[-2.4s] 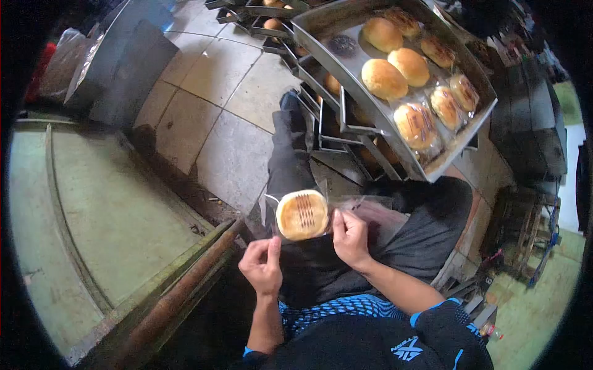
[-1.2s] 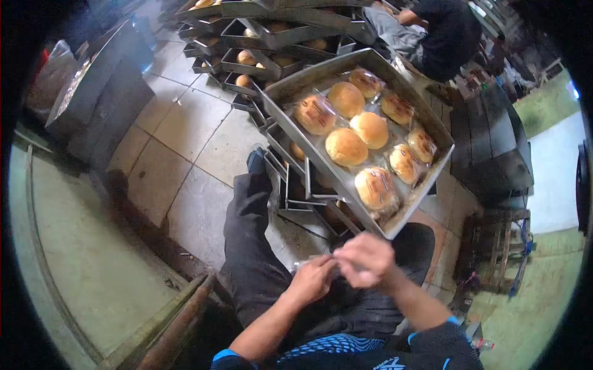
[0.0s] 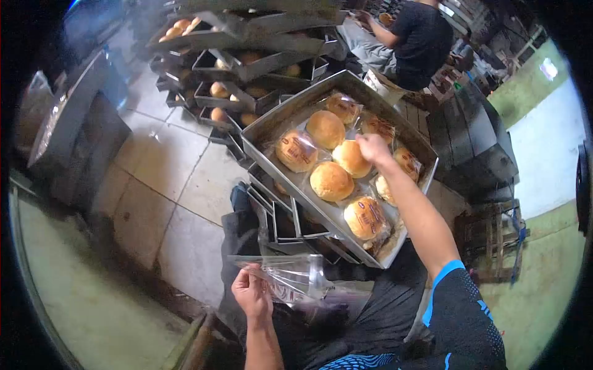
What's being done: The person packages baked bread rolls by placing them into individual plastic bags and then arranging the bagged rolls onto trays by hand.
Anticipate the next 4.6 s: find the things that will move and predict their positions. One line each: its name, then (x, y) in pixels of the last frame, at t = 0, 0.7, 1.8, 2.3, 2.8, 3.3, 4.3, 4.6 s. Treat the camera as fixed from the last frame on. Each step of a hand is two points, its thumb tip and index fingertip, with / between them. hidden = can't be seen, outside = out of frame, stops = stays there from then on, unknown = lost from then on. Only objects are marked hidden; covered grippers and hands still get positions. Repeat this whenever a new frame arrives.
golden bread roll: (352, 157) (389, 150) (301, 292) (267, 291) (319, 331) (273, 303) (303, 272) (363, 153)
clear printed plastic bag: (285, 277) (285, 270) (277, 276) (257, 288) (308, 319) (275, 307) (300, 273) (363, 153)
left hand: (250, 267)/(257, 267) (259, 271)/(264, 268) (305, 336)/(326, 283) (257, 322)/(282, 285) (299, 352)/(290, 339) (259, 325)/(256, 324) (231, 319)/(234, 308) (337, 298)/(335, 289)
right hand: (354, 137)/(360, 141) (405, 140)/(394, 141) (363, 352)/(359, 343) outside (358, 326)/(356, 321) (293, 313)/(298, 304) (328, 281)/(324, 250) (419, 178)/(417, 179)

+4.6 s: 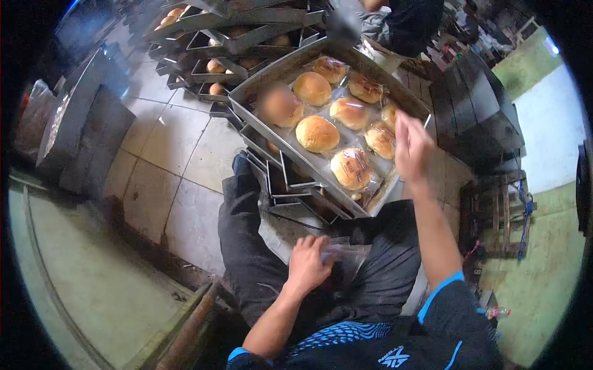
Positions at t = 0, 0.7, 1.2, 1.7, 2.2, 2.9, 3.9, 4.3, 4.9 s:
golden bread roll: (318, 134) (318, 134) (317, 133) (331, 155) (295, 266) (250, 243) (273, 284) (257, 256) (275, 262)
clear printed plastic bag: hidden (344, 248) (273, 225) (274, 212) (221, 202) (241, 235) (274, 289) (261, 261) (275, 261)
left hand: (327, 251)/(324, 242) (333, 250)/(332, 238) (234, 225)/(238, 223) (235, 221)/(239, 219) (244, 293)/(269, 224) (226, 280)/(251, 231) (253, 323)/(244, 302) (238, 278)/(232, 275) (252, 290)/(252, 294)
right hand: (397, 121)/(397, 123) (399, 230)/(397, 223) (317, 116)/(330, 120) (347, 161)/(334, 144) (334, 300)/(320, 286) (342, 331)/(320, 327) (312, 279)/(315, 273) (279, 253)/(284, 251) (302, 257)/(310, 263)

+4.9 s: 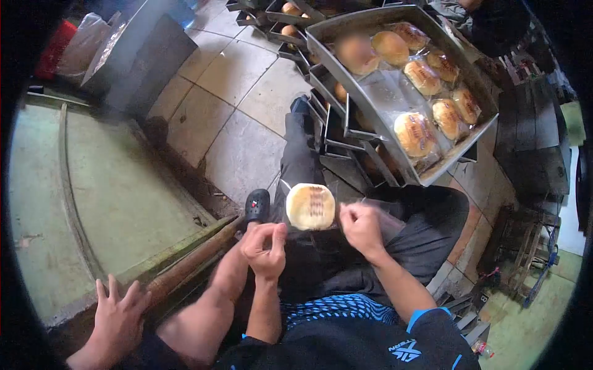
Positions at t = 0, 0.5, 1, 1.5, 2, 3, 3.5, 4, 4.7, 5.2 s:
golden bread roll: (310, 206) (360, 163) (420, 93) stops
golden bread roll: (390, 48) (390, 48) (390, 48) (390, 48) (394, 53) (388, 176) (353, 194) (315, 143) (365, 209) (318, 180)
clear printed plastic bag: (310, 206) (360, 163) (420, 93) stops
clear printed plastic bag: hidden hidden (387, 220) (419, 220) (329, 174) (354, 148) (317, 152) (309, 143) (357, 197) (315, 185)
left hand: (279, 224)/(278, 229) (286, 184)/(290, 178) (393, 224)/(396, 219) (408, 204)/(408, 202) (310, 131)/(314, 132) (321, 154)/(335, 133) (289, 256)/(359, 180) (306, 159)/(337, 124) (351, 194)/(353, 178) (299, 191)/(294, 187)
right hand: (341, 206)/(346, 216) (391, 174)/(402, 140) (412, 218)/(412, 214) (475, 224)/(474, 222) (400, 43)/(407, 38) (414, 209)/(422, 177) (403, 279)/(416, 269) (382, 267)/(368, 256) (418, 211)/(425, 203) (366, 184)/(368, 183)

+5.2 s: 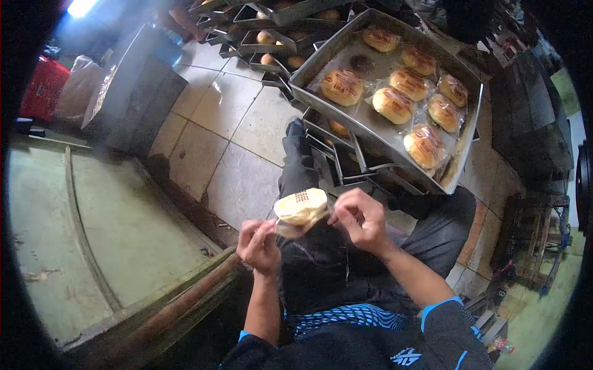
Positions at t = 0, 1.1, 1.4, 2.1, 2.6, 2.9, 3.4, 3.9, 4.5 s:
golden bread roll: (301, 209) (306, 200) (230, 200) stops
square metal baking tray: (394, 94) (394, 94) (394, 94) (386, 121) (215, 159) (206, 165) (234, 181) stops
clear printed plastic bag: (301, 213) (306, 200) (230, 200) stops
left hand: (274, 226)/(270, 222) (238, 218)/(246, 211) (263, 198)/(262, 195) (300, 182)/(305, 171) (222, 240)/(222, 236) (228, 205)/(230, 203) (265, 214)/(266, 216) (327, 207)/(323, 194) (382, 235)/(381, 222)
right hand: (335, 213)/(338, 211) (311, 211)/(311, 177) (410, 61)/(415, 55) (457, 217)/(448, 199) (362, 244)/(361, 213) (371, 232)/(368, 213) (376, 213)/(376, 204) (383, 229)/(384, 224) (396, 234)/(396, 230)

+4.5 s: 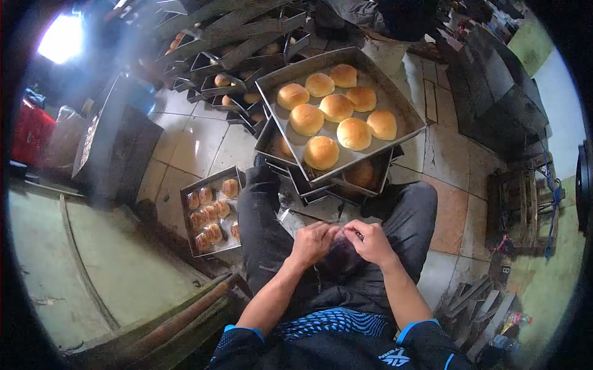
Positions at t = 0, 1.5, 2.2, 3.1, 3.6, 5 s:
golden bread roll: (321, 153) (311, 205) (273, 200) (303, 239) (260, 222) (322, 163)
clear printed plastic bag: (340, 242) (297, 209) (274, 194) (304, 233) (263, 224) (322, 165)
left hand: (337, 237)/(334, 226) (266, 200)/(269, 195) (261, 230)/(265, 199) (269, 231)/(300, 221) (233, 235)/(232, 230) (269, 234)/(265, 223)
right hand: (348, 234)/(347, 230) (315, 214)/(308, 196) (290, 261)/(269, 235) (307, 235)/(307, 224) (280, 216)/(281, 212) (329, 156)/(335, 151)

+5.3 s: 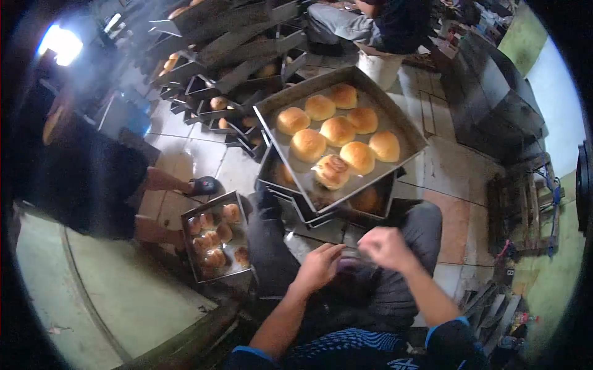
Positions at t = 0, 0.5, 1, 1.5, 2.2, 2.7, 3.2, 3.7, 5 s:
golden bread roll: (385, 146) (385, 146) (385, 146) (390, 146) (399, 140) (387, 197) (388, 202) (363, 175) (346, 247)
clear printed plastic bag: (350, 255) (385, 253) (314, 215) (292, 220) (319, 214) (362, 197) (368, 204) (358, 168) (349, 239)
left hand: (342, 260)/(344, 247) (361, 249)/(360, 239) (286, 207)/(290, 210) (266, 211)/(271, 213) (292, 212)/(296, 214) (327, 184)/(326, 187) (332, 189)/(331, 191) (376, 180)/(330, 160) (318, 241)/(338, 226)
right hand: (364, 248)/(362, 243) (418, 233)/(416, 229) (388, 145)/(390, 144) (393, 127)/(392, 136) (411, 126)/(409, 131) (405, 194)/(391, 182) (410, 206)/(393, 190) (388, 213)/(378, 190) (375, 242)/(374, 230)

